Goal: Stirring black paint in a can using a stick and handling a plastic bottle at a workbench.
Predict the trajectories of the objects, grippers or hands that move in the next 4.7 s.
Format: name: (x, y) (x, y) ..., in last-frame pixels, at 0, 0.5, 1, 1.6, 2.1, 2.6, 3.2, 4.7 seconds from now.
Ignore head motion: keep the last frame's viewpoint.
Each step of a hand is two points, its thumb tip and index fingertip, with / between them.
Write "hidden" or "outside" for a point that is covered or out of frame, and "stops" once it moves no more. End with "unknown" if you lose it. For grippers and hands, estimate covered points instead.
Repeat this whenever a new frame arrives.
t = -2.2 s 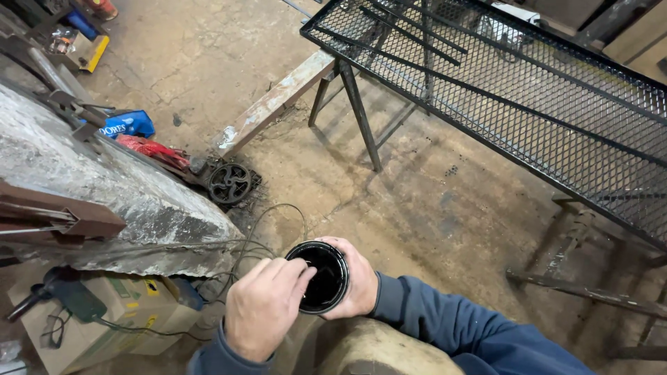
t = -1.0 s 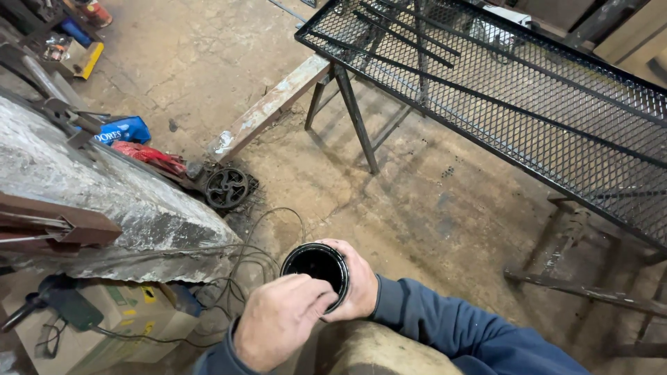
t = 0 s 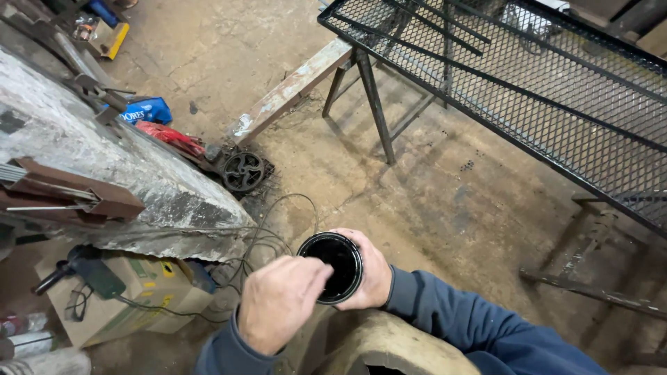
thin stirring stick: hidden hidden (328, 259) hidden hidden (319, 268) hidden (321, 268)
left hand: (330, 274)/(324, 269) (334, 279)/(331, 269) (324, 264)/(320, 257) (343, 291)/(342, 281) (337, 280)/(339, 270) (324, 270)/(320, 263) (334, 280)/(335, 270) (322, 267)/(316, 262)

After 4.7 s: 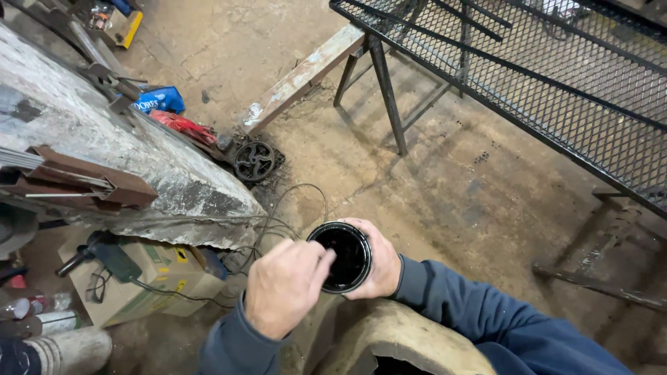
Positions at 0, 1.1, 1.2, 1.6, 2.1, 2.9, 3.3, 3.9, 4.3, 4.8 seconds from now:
left hand: (333, 260)/(327, 256) (353, 285)/(348, 278) (352, 277)/(352, 266) (341, 263)/(336, 258) (346, 275)/(340, 270) (356, 275)/(355, 268) (347, 261)/(342, 258) (357, 276)/(356, 268) (349, 259)/(343, 256) (355, 274)/(353, 268)

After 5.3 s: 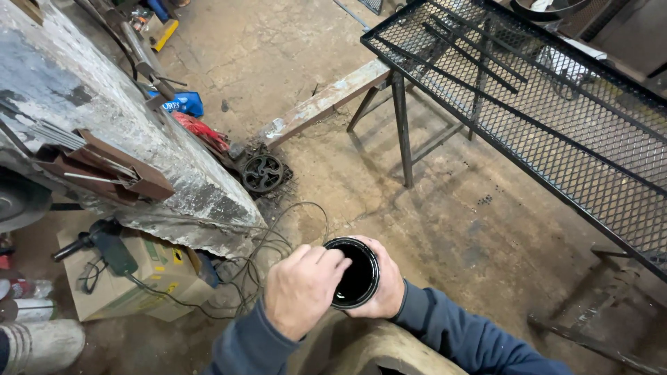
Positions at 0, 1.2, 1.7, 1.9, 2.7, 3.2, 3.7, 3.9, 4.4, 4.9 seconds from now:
left hand: (351, 272)/(345, 269) (358, 294)/(356, 291) (340, 278)/(339, 271) (348, 285)/(348, 278) (344, 282)/(336, 277) (352, 284)/(349, 278) (348, 283)/(342, 281) (349, 275)/(346, 272) (344, 286)/(339, 283) (348, 278)/(343, 270)

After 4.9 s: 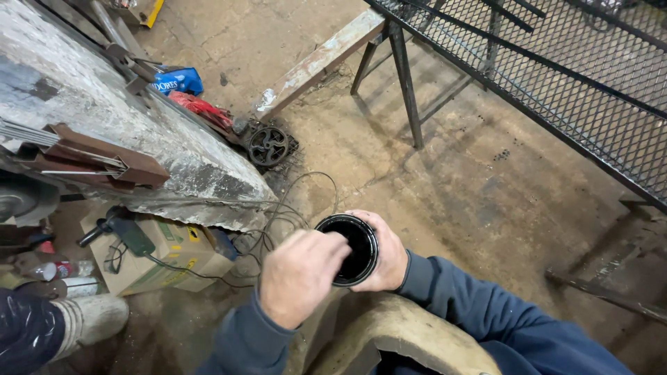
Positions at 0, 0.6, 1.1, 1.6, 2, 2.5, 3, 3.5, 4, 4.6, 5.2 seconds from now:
left hand: (343, 252)/(339, 243) (345, 254)/(340, 251) (354, 266)/(353, 258) (341, 252)/(335, 247) (351, 262)/(347, 253) (345, 256)/(340, 251) (356, 271)/(353, 264) (355, 259)/(350, 252) (355, 263)/(351, 258) stops

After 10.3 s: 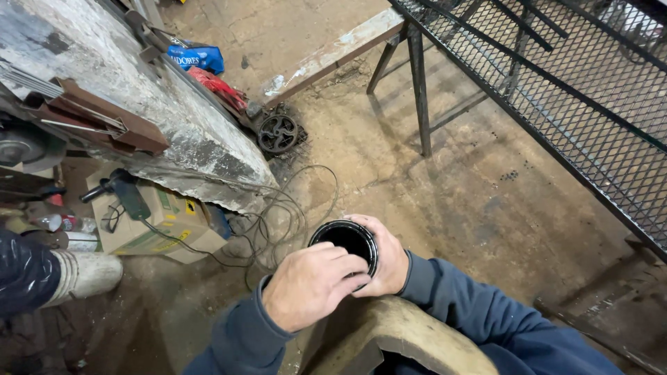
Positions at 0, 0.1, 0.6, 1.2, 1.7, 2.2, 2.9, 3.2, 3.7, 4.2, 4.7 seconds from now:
left hand: (358, 275)/(355, 269) (350, 258)/(350, 253) (353, 270)/(350, 261) (352, 272)/(351, 263) (346, 257)/(345, 252) (354, 271)/(357, 264) (347, 254)/(345, 249) (348, 258)/(347, 253) (357, 272)/(353, 268) (348, 253)/(344, 248) (349, 261)/(351, 251)

